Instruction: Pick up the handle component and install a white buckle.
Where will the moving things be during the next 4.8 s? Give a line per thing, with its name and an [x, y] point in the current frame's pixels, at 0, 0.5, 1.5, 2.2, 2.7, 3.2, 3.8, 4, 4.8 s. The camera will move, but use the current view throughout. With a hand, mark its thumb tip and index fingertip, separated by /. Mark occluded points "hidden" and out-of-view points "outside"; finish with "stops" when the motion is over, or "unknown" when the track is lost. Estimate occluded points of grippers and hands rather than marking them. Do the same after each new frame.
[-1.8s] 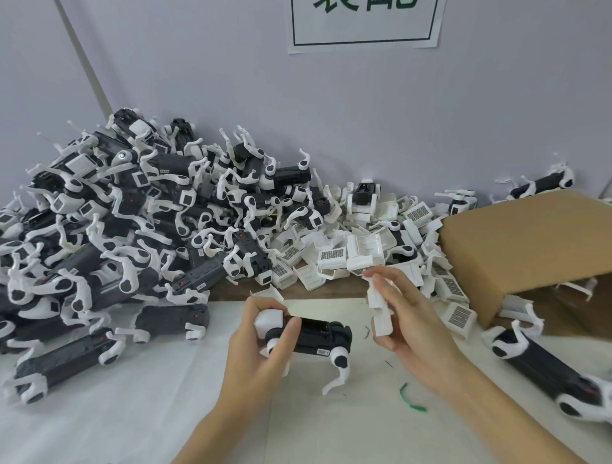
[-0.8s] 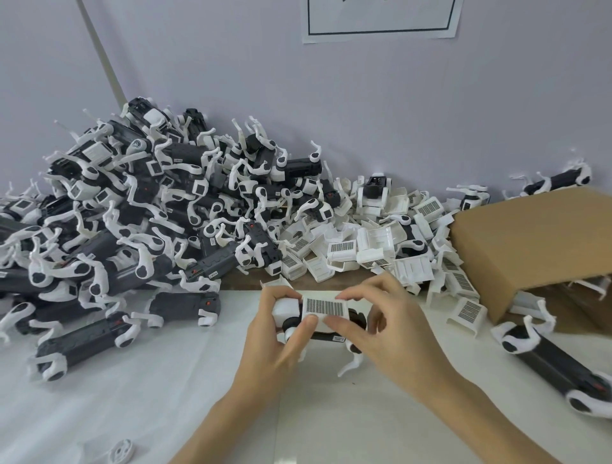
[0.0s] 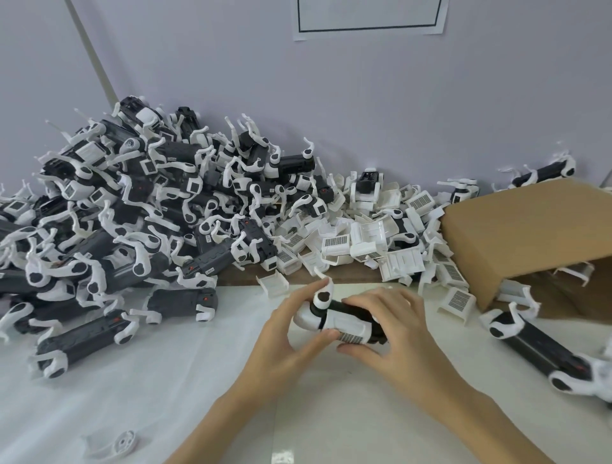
black and white robot dog body: [337, 318] [342, 320] [335, 328] [340, 332] [337, 336] [340, 335] [342, 332] stops
white vented buckle cover: [347, 328] [351, 332] [352, 338] [367, 309] [355, 330] [354, 333] [349, 342] stops
left hand: [334, 330]/[326, 283] [341, 337]/[340, 290] [340, 333]/[338, 306] [316, 303]/[331, 298] [323, 305]/[334, 309] [341, 316]/[338, 299] [339, 338]/[328, 310] [341, 340]/[328, 311] [343, 340]/[337, 306]
right hand: [336, 347]/[346, 305] [353, 340]/[349, 312] [365, 333]/[348, 311] [360, 319]/[353, 296] [345, 344]/[347, 310] [346, 349]/[343, 312] [348, 346]/[352, 333] [347, 348]/[354, 339] [353, 351]/[353, 320]

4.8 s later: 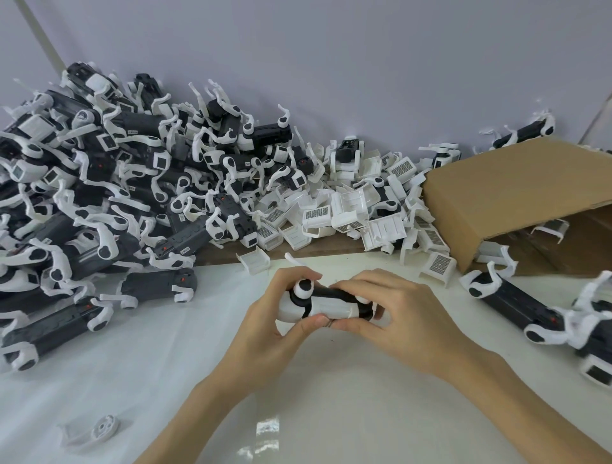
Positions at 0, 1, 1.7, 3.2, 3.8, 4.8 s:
black and white robot dog body: [325, 300] [324, 308] [341, 315] [328, 291] [335, 289] hidden
white vented buckle cover: [333, 309] [329, 316] [345, 302] hidden [345, 277] hidden
left hand: [324, 310]/[316, 277] [318, 314]/[313, 288] [339, 328]/[332, 281] [319, 293]/[317, 266] [297, 270]/[312, 265] [311, 284]/[313, 287]
right hand: [333, 320]/[333, 290] [333, 316]/[331, 296] [356, 274]/[345, 302] [333, 314]/[331, 268] [341, 302]/[336, 264] [423, 231]/[383, 240]

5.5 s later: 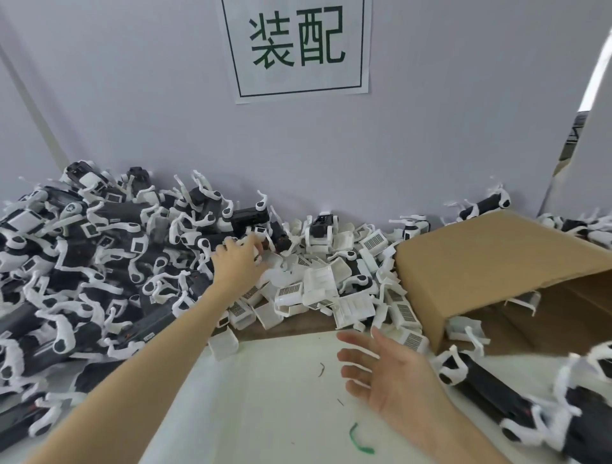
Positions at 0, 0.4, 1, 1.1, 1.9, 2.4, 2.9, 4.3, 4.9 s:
black and white robot dog body: hidden [232, 251] [300, 370] [297, 367] [293, 372] [310, 380] [312, 375] [293, 374] [300, 384]
left hand: [271, 259]/[256, 249] [247, 256]/[244, 251] [281, 395]/[285, 388] [270, 388]/[275, 373] [263, 375]/[273, 362] [297, 411]/[287, 351] [298, 404]/[267, 333] [272, 377]/[269, 347] [295, 378]/[299, 363]
right hand: [363, 329]/[334, 339] [364, 330]/[336, 339] [353, 338]/[335, 331] [333, 361]/[325, 332] [327, 352]/[316, 383] [339, 341]/[320, 337] [321, 373]/[328, 339] [317, 375]/[316, 340] [315, 405]/[297, 363]

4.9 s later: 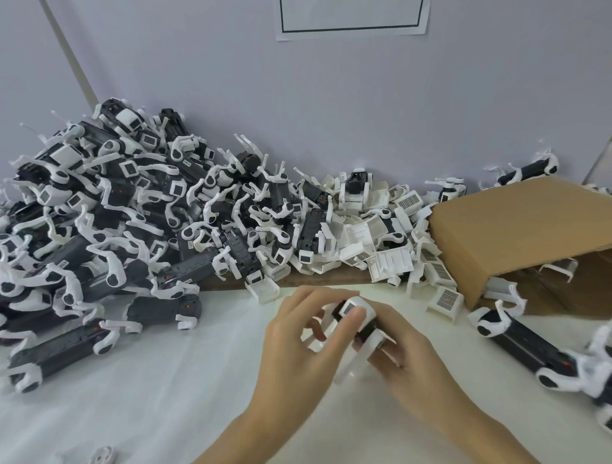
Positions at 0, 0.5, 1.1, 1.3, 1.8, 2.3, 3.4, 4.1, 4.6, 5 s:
black and white robot dog body: [356, 322] [352, 319] [347, 319] [349, 320] [349, 324] [363, 327] [356, 318] [329, 320] [325, 315] [325, 315]
white vented buckle cover: [390, 263] [390, 263] [390, 263] [390, 263] [390, 263] [390, 263] [390, 263] [390, 263] [391, 261] [395, 286]
left hand: [363, 312]/[363, 301] [345, 334]/[334, 290] [320, 302]/[333, 298] [322, 315]/[323, 311] [328, 337]/[324, 320] [331, 327]/[324, 300] [312, 305]/[334, 298] [313, 316]/[305, 303] stops
right hand: [361, 344]/[347, 305] [358, 351]/[359, 295] [367, 334]/[361, 283] [358, 331]/[396, 264] [366, 331]/[375, 282] [385, 301]/[374, 286] [388, 315]/[369, 302] [366, 318]/[361, 284] [397, 255]/[397, 248] [389, 284]/[390, 273]

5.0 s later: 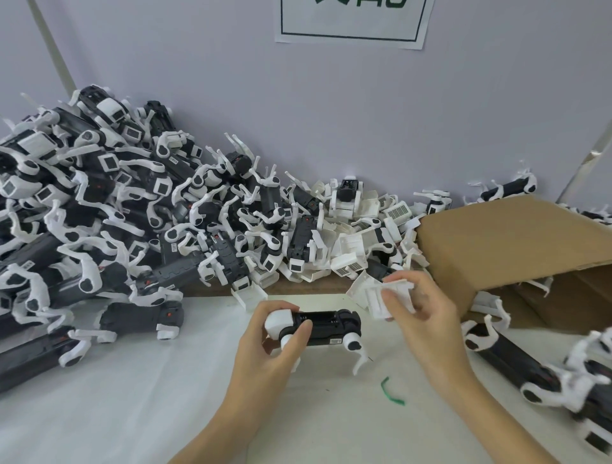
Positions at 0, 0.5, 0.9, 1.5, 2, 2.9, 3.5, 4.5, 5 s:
black and white robot dog body: [318, 327] [328, 338] [328, 340] [324, 348] [331, 337] [352, 351] [338, 338] [335, 336] [321, 327]
white vented buckle cover: [390, 298] [387, 313] [357, 320] [333, 336] [336, 349] [354, 339] [338, 327] [340, 346] hidden
left hand: [308, 326]/[298, 312] [290, 315]/[306, 308] [305, 324]/[313, 310] [297, 318]/[312, 321] [322, 341]/[320, 305] [338, 364]/[337, 313] [331, 345]/[328, 310] [332, 333]/[321, 309] [354, 349]/[322, 307]
right hand: [383, 295]/[385, 284] [379, 302]/[379, 285] [350, 319]/[338, 285] [324, 341]/[315, 315] [337, 362]/[334, 333] [367, 312]/[355, 328] [343, 348]/[338, 308] [346, 342]/[342, 331] [329, 356]/[327, 307]

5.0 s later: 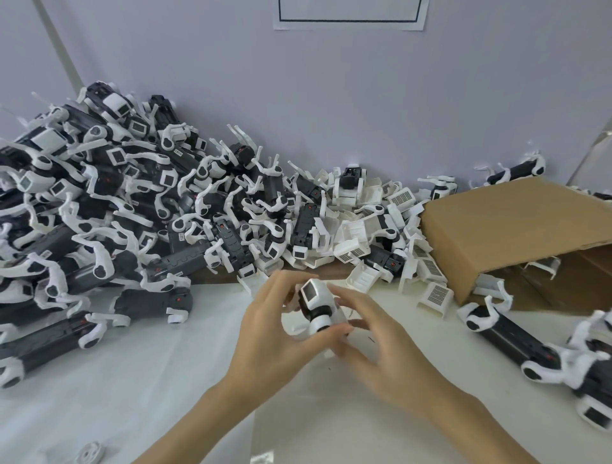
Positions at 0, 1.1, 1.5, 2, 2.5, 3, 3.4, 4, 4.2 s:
black and white robot dog body: [321, 308] [331, 310] [600, 130] hidden hidden hidden hidden hidden hidden
black and white robot dog body: [305, 227] [305, 227] [305, 227] [305, 227] [330, 219] [359, 301] [346, 304] [343, 302] [337, 301]
left hand: [352, 328]/[321, 289] [294, 289]/[313, 285] [287, 295]/[312, 306] [330, 257]/[316, 242] [307, 214]/[304, 223] [321, 301]/[307, 275] [322, 301]/[324, 287] [318, 332]/[326, 289] [295, 324]/[321, 279]
right hand: [330, 336]/[328, 290] [347, 313]/[335, 286] [460, 205]/[411, 206] [384, 270]/[361, 272] [393, 263]/[365, 265] [389, 280]/[362, 285] [375, 286]/[352, 292] [369, 314]/[358, 287] [379, 298]/[359, 282]

